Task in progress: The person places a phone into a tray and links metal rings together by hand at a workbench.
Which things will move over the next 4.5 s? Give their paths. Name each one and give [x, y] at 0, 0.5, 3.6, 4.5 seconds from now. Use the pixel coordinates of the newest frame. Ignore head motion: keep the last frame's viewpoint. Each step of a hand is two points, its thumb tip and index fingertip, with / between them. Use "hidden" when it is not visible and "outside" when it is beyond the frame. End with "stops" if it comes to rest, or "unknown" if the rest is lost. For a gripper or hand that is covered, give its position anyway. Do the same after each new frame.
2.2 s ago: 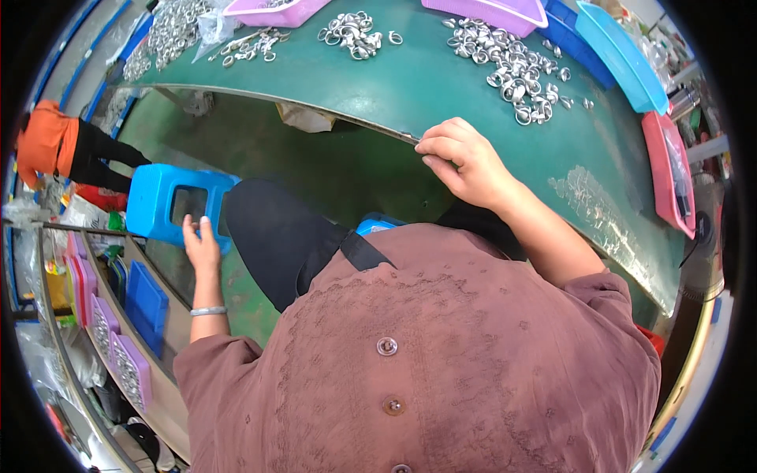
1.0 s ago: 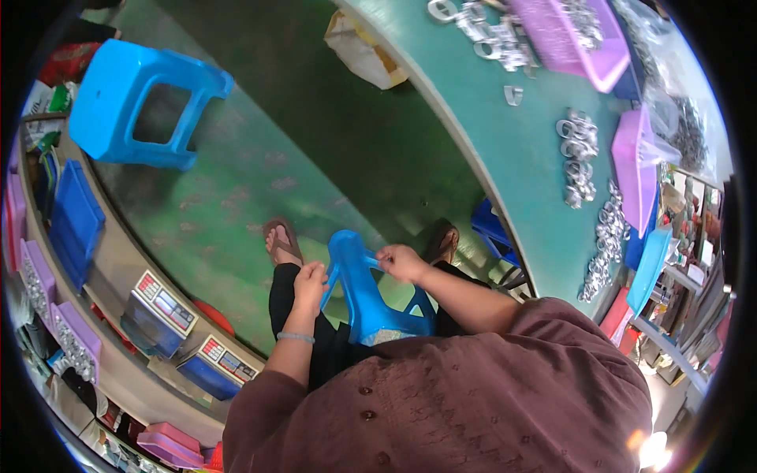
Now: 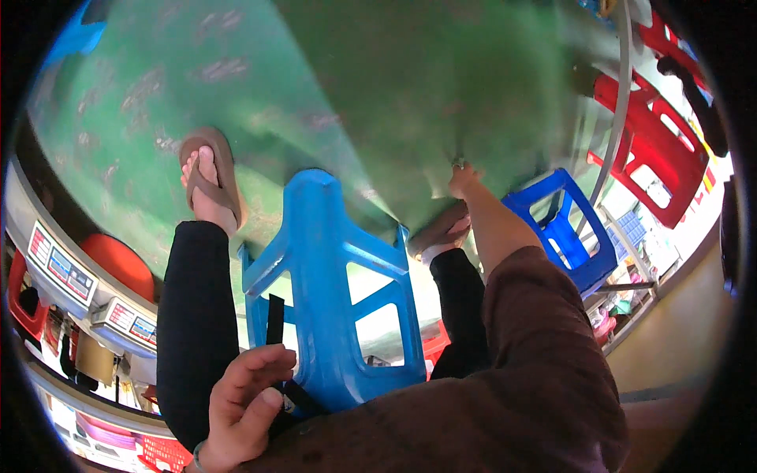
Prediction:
silver metal ring: [459, 162] [413, 253] hidden hidden
left hand: [274, 391]/[276, 350] [313, 375]/[314, 336] unknown
right hand: [454, 188]/[454, 170] [409, 233]/[414, 236] outside [600, 409]/[612, 403]

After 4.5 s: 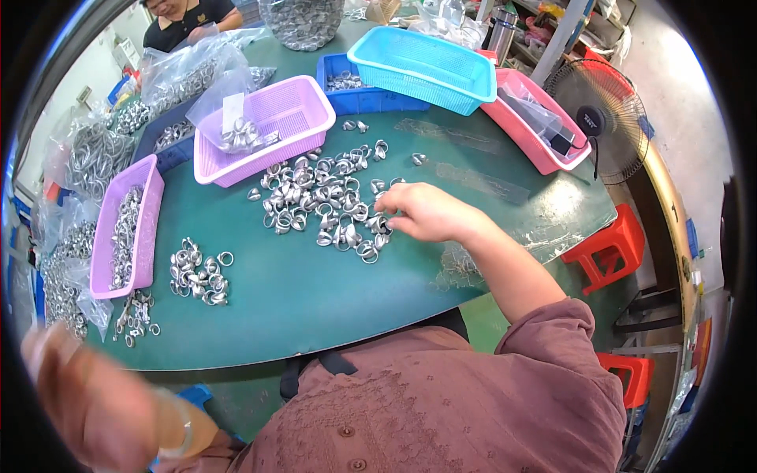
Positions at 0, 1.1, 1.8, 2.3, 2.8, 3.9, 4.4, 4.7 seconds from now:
silver metal ring: hidden [342, 189] [342, 200] [342, 205] [339, 197] [341, 191] [347, 79] hidden
right hand: [395, 222]/[382, 209] [349, 181]/[347, 184] [347, 193]/[346, 196] [348, 201]/[342, 200] [350, 203]/[345, 196] [348, 196]/[347, 193] [344, 78]/[349, 76] [354, 104]/[349, 97]

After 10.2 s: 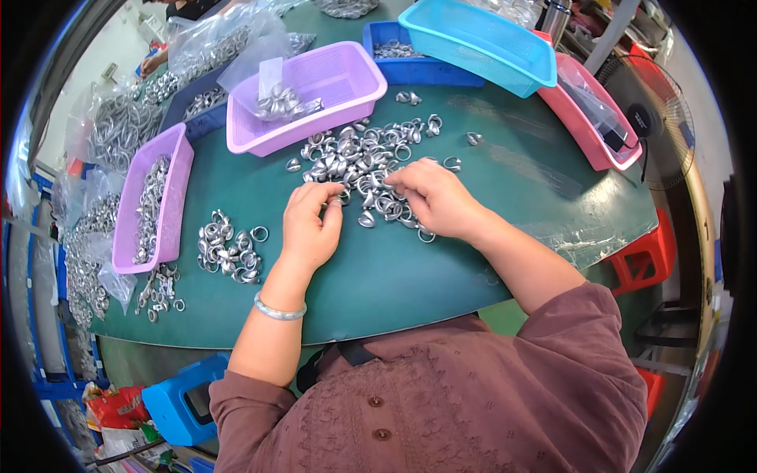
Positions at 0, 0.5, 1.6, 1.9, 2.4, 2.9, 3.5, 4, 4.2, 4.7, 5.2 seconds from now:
handful of silver rings: hidden [368, 220] [374, 207] [374, 207] [355, 194] [353, 198] [373, 212] [371, 212] [368, 208] [358, 199] [344, 207]
left hand: [335, 202]/[340, 190] [362, 234]/[359, 218] [372, 226]/[370, 196] [375, 230]/[372, 199] [344, 195]/[357, 185] [343, 200]/[359, 183] [368, 212]/[369, 217] [369, 213]/[366, 219] [364, 208]/[363, 213] [352, 201]/[355, 204] [350, 198]/[357, 202]
right hand: [407, 194]/[391, 181] [379, 233]/[377, 212] [388, 219]/[382, 207] [387, 217]/[383, 207] [398, 204]/[392, 193] [399, 204]/[400, 199] [392, 207]/[390, 201] [391, 210]/[390, 205] [395, 204]/[396, 202] [402, 196]/[403, 193] [401, 200]/[400, 197]

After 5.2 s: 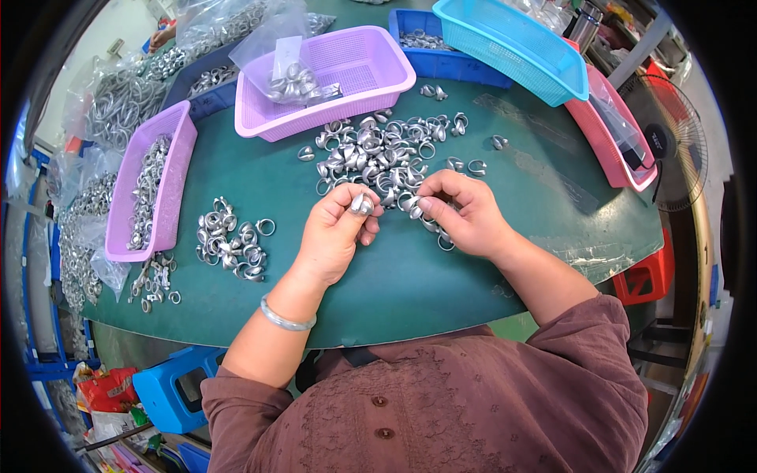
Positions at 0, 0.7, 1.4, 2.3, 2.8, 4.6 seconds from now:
handful of silver rings: [362, 206] [364, 230] [361, 228] [365, 226] [367, 230] [374, 239]
silver metal ring: [414, 208] [401, 202] [393, 208] hidden hidden hidden
left hand: [370, 197]/[377, 201] [368, 200]/[389, 201] [388, 221]/[393, 207] [366, 200]/[369, 210] [377, 206]/[379, 208] [383, 205]/[394, 218]
right hand: [424, 203]/[424, 199] [417, 214]/[414, 206] [419, 219]/[410, 209] [418, 209]/[421, 197] [417, 207]/[418, 199] [407, 229]/[401, 205]

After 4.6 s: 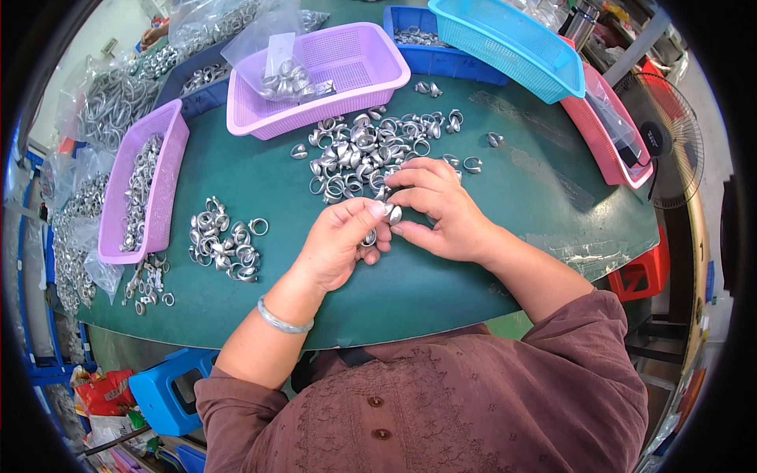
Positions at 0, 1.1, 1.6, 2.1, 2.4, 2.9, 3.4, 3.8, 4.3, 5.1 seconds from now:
handful of silver rings: [368, 238] [360, 225] [352, 225] [347, 216] [350, 226] [347, 217] [353, 232] [355, 228] [356, 220] hidden
silver metal ring: hidden hidden [377, 185] [371, 202] [370, 195] [362, 197] hidden hidden hidden hidden
linked silver rings: hidden hidden hidden hidden hidden [413, 189] [412, 197] [404, 217] [407, 206] [400, 221]
left hand: [377, 203]/[388, 216] [359, 199]/[381, 193] [355, 192]/[363, 192] [379, 211]/[375, 192] [354, 191]/[371, 185] [338, 186]/[370, 177] [362, 204]/[365, 203] [372, 213]/[376, 204] [382, 221]/[385, 210] [388, 232]/[388, 219]
right hand: [401, 228]/[395, 203] [416, 203]/[400, 189] [415, 217]/[395, 205] [408, 229]/[393, 219] [418, 204]/[408, 182] [427, 196]/[416, 184] [428, 191]/[421, 181] [423, 219]/[424, 215] [427, 197]/[427, 192] [412, 214]/[405, 201]

